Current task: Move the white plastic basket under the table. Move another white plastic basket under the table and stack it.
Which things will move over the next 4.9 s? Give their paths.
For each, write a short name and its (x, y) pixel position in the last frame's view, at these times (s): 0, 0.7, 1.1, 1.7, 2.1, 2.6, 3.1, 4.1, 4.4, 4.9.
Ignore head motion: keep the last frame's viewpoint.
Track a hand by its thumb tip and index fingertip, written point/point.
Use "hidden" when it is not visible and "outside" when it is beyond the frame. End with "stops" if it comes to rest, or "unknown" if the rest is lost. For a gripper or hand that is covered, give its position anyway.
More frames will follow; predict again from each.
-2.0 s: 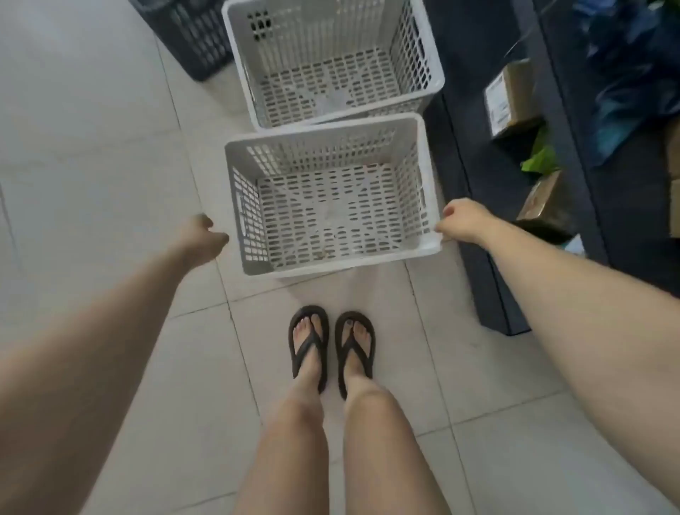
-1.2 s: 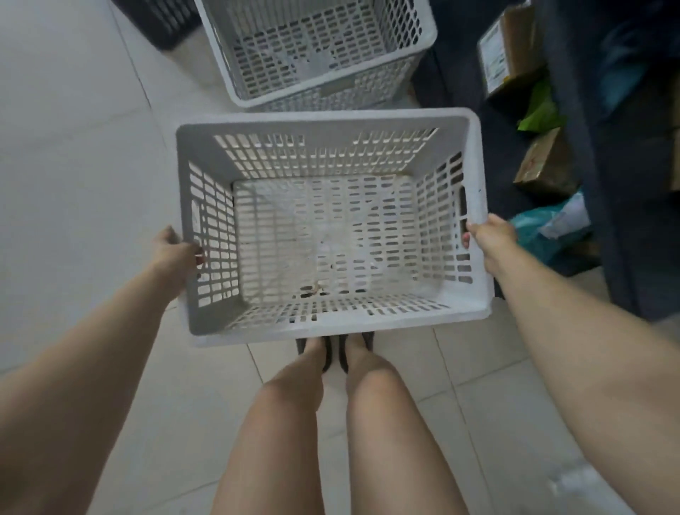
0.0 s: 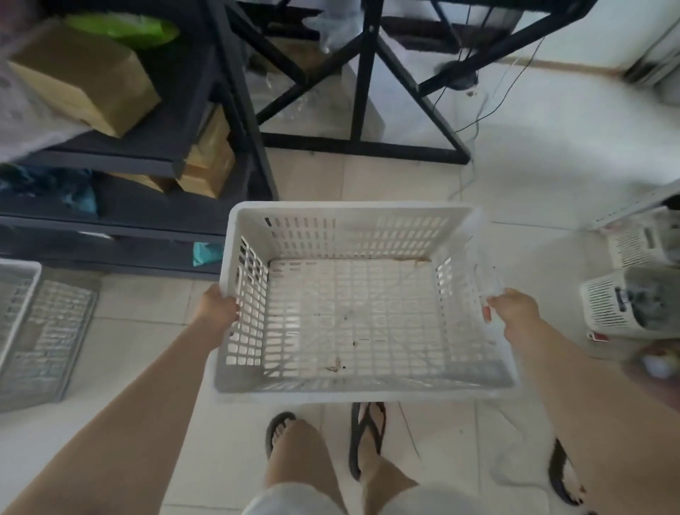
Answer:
white plastic basket: (361, 301) (380, 160) (364, 188) (349, 179) stops
white plastic basket: (38, 331) (38, 331) (38, 331) (38, 331) (38, 331) (38, 331) (38, 331) (38, 331) (22, 337) outside
left hand: (227, 303)/(235, 296) (301, 156)/(303, 154) (309, 188)/(306, 189) (301, 140)/(308, 140) (168, 224)/(178, 221) outside outside outside outside outside
right hand: (491, 304)/(484, 307) (465, 174)/(464, 176) (426, 198)/(424, 199) (423, 141)/(422, 148) (335, 158)/(340, 163) outside outside outside outside/(3, 266) outside

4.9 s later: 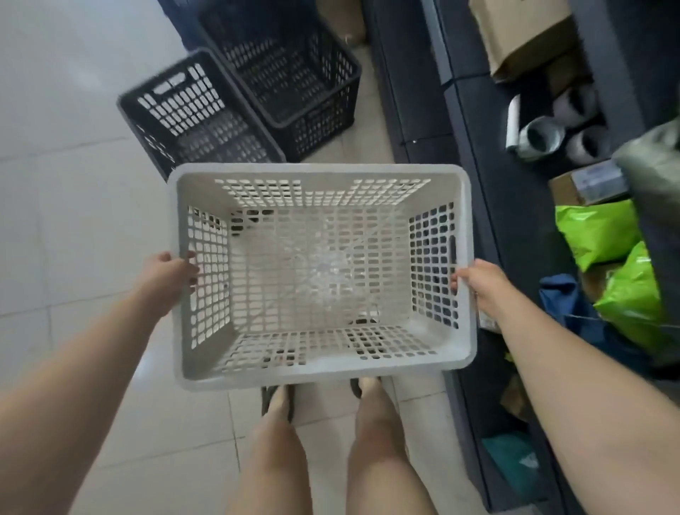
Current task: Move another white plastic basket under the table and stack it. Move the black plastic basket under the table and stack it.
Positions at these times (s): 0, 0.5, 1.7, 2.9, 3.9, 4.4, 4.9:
white plastic basket: (323, 274) (344, 369) outside outside outside stops
left hand: (194, 270)/(195, 257) (191, 340)/(189, 335) outside outside outside outside outside
right hand: (459, 281)/(452, 272) (483, 511)/(483, 505) outside outside outside outside (243, 361)/(267, 338)

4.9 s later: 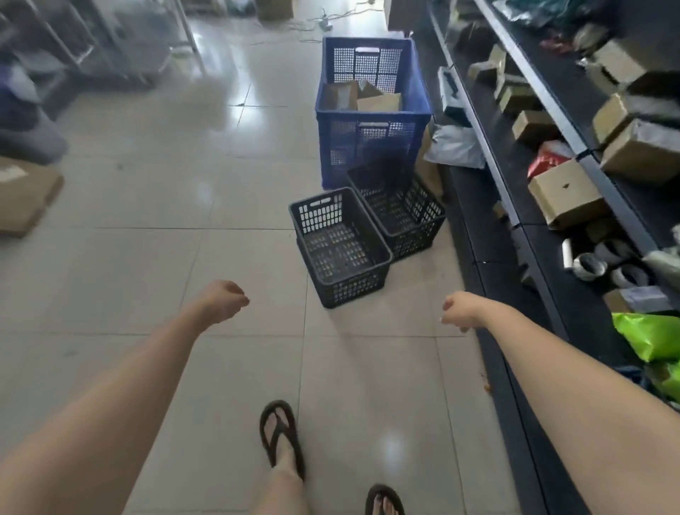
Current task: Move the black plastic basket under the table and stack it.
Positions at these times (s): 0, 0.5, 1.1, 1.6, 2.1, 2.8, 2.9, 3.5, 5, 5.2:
black plastic basket: (340, 246) (340, 246) (340, 246) (338, 235) (337, 198) (374, 358) (388, 420) outside hidden hidden
left hand: (244, 303)/(246, 303) (248, 156)/(251, 159) (305, 178)/(305, 175) (316, 192)/(318, 193) (328, 140)/(330, 140) (416, 259)/(410, 257) (443, 307)/(438, 303) outside unknown
right hand: (443, 319)/(447, 318) (375, 215)/(381, 221) (353, 244)/(353, 245) (364, 267)/(365, 265) (364, 238)/(365, 234) outside outside unknown

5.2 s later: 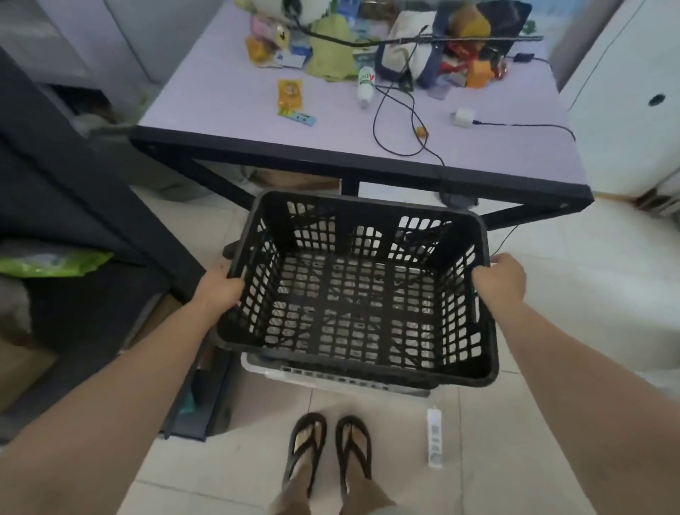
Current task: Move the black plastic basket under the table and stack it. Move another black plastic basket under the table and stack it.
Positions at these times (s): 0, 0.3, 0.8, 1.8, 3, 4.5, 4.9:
black plastic basket: (358, 289) (352, 315) (337, 338) (355, 291) (348, 293) stops
left hand: (241, 284)/(230, 272) (179, 354)/(182, 352) outside (234, 305)/(238, 306) (199, 308)/(188, 290) unknown
right hand: (481, 273)/(487, 265) (353, 262)/(346, 257) (371, 394)/(399, 361) (459, 307)/(463, 295) (309, 275)/(315, 245) outside outside

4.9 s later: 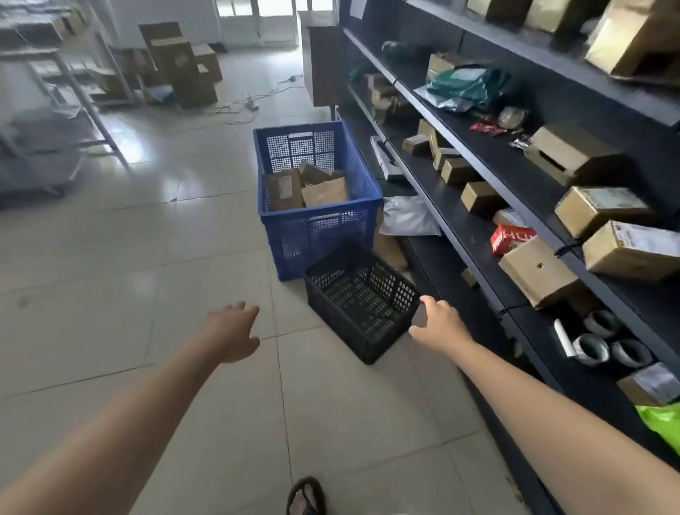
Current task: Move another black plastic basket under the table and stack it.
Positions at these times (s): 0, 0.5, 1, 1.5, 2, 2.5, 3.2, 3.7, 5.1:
black plastic basket: (361, 301) (361, 301) (359, 299) (370, 297) (417, 362) outside hidden hidden hidden
left hand: (258, 334)/(252, 310) (306, 226)/(307, 219) (328, 262)/(322, 258) (335, 242)/(334, 244) (413, 262)/(416, 262) outside unknown
right hand: (412, 326)/(423, 298) (404, 265)/(419, 263) (394, 313)/(400, 324) (415, 326)/(415, 325) (422, 471)/(420, 470) unknown

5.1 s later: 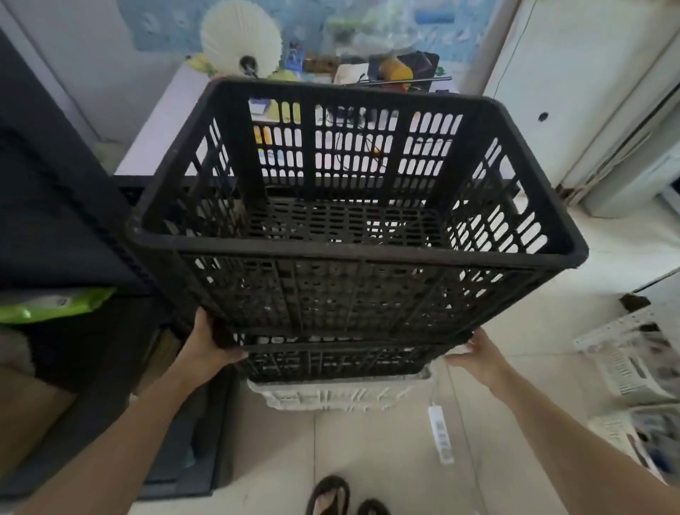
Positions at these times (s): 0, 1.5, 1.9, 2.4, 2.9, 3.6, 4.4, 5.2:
black plastic basket: (353, 212) (336, 191) (334, 192) (333, 196) (335, 200) (343, 206) (343, 206) hidden
left hand: (244, 358)/(222, 310) (256, 339)/(220, 309) (229, 326)/(210, 308) (264, 349)/(213, 312) (265, 344)/(218, 314) (279, 360)/(221, 328) (298, 393)/(250, 365) (297, 428)/(259, 406)
right hand: (445, 364)/(454, 326) (443, 342)/(451, 313) (444, 331)/(448, 316) (427, 340)/(456, 311) (422, 352)/(456, 318) (430, 371)/(467, 333) (395, 389)/(437, 362) (377, 413)/(412, 390)

